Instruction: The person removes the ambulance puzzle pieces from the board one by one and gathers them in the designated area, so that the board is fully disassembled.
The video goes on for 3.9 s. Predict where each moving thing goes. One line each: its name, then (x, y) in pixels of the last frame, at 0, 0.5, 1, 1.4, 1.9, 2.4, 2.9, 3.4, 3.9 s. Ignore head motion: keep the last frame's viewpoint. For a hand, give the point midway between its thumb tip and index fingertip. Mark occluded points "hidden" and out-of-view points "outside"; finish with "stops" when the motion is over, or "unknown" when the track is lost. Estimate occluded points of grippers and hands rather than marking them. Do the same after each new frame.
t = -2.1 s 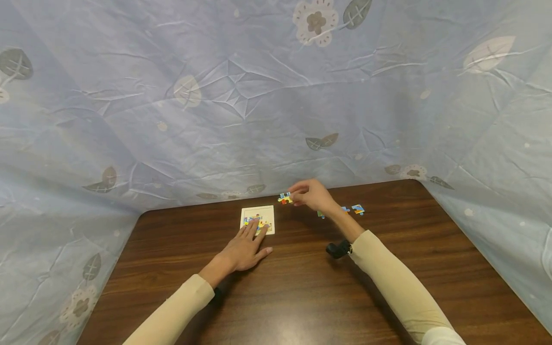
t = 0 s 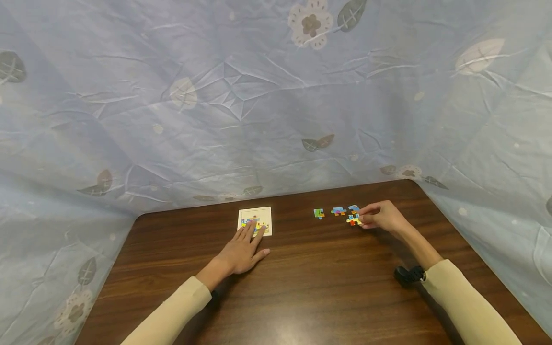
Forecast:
right hand: (357, 216) (361, 218) (364, 219) (365, 220) (365, 222) (366, 222) (365, 223) (365, 222) (335, 192)

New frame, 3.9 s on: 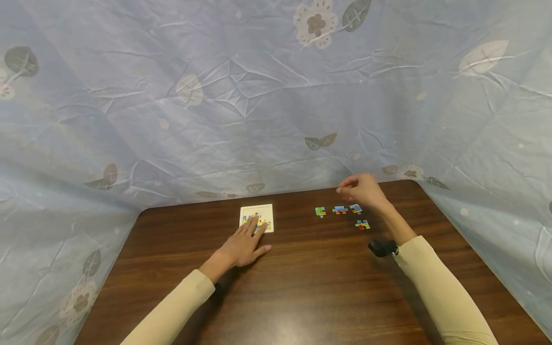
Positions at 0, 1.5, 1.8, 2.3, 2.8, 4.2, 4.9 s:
right hand: (337, 191) (256, 215) (256, 217) (257, 217) (259, 215) (254, 215) (262, 208)

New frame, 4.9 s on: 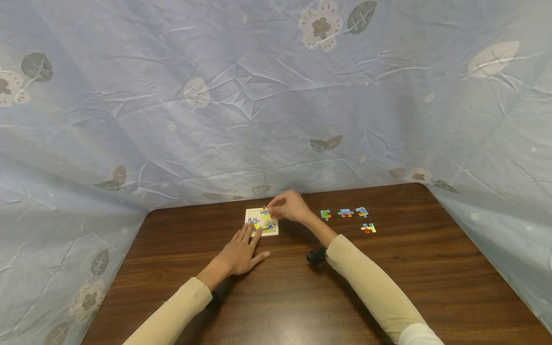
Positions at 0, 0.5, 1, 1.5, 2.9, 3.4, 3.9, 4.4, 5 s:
yellow and blue puzzle piece with red tab: (266, 215) (285, 208) (309, 209) (333, 215) (348, 223) (349, 227) stops
right hand: (267, 210) (286, 204) (311, 205) (336, 211) (351, 221) (351, 222) (352, 224) (347, 213) (317, 201)

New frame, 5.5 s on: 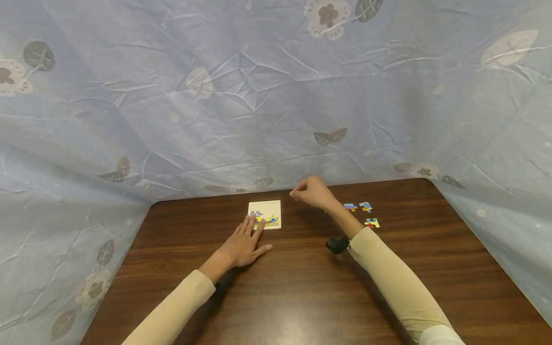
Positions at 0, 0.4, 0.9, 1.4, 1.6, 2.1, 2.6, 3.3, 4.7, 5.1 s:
blue and white puzzle piece: (255, 215) (255, 215) (255, 215) (256, 214) (256, 214) (256, 214) (256, 214) (255, 215) (273, 200) (288, 199)
right hand: (290, 195) (265, 205) (258, 210) (259, 212) (259, 212) (259, 212) (259, 212) (259, 212) (275, 197) (290, 195)

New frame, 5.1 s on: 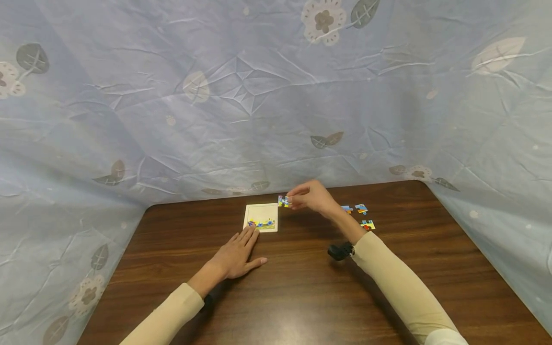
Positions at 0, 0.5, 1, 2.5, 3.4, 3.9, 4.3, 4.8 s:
blue and white puzzle piece: (285, 201) (306, 210) (326, 219) (330, 228) stops
right hand: (287, 198) (310, 206) (329, 215) (331, 222) (334, 223) (332, 220) (311, 209) (282, 217)

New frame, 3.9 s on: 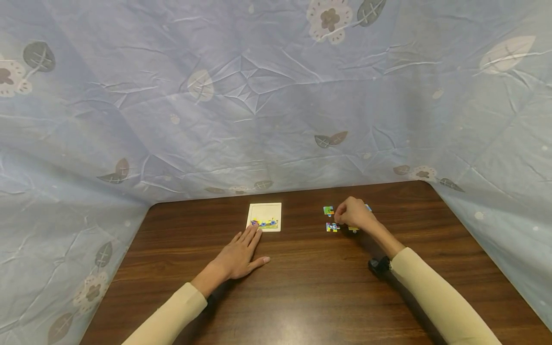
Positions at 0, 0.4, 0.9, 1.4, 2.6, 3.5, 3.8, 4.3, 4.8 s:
right hand: (335, 220) (314, 208) (285, 216) (271, 222) stops

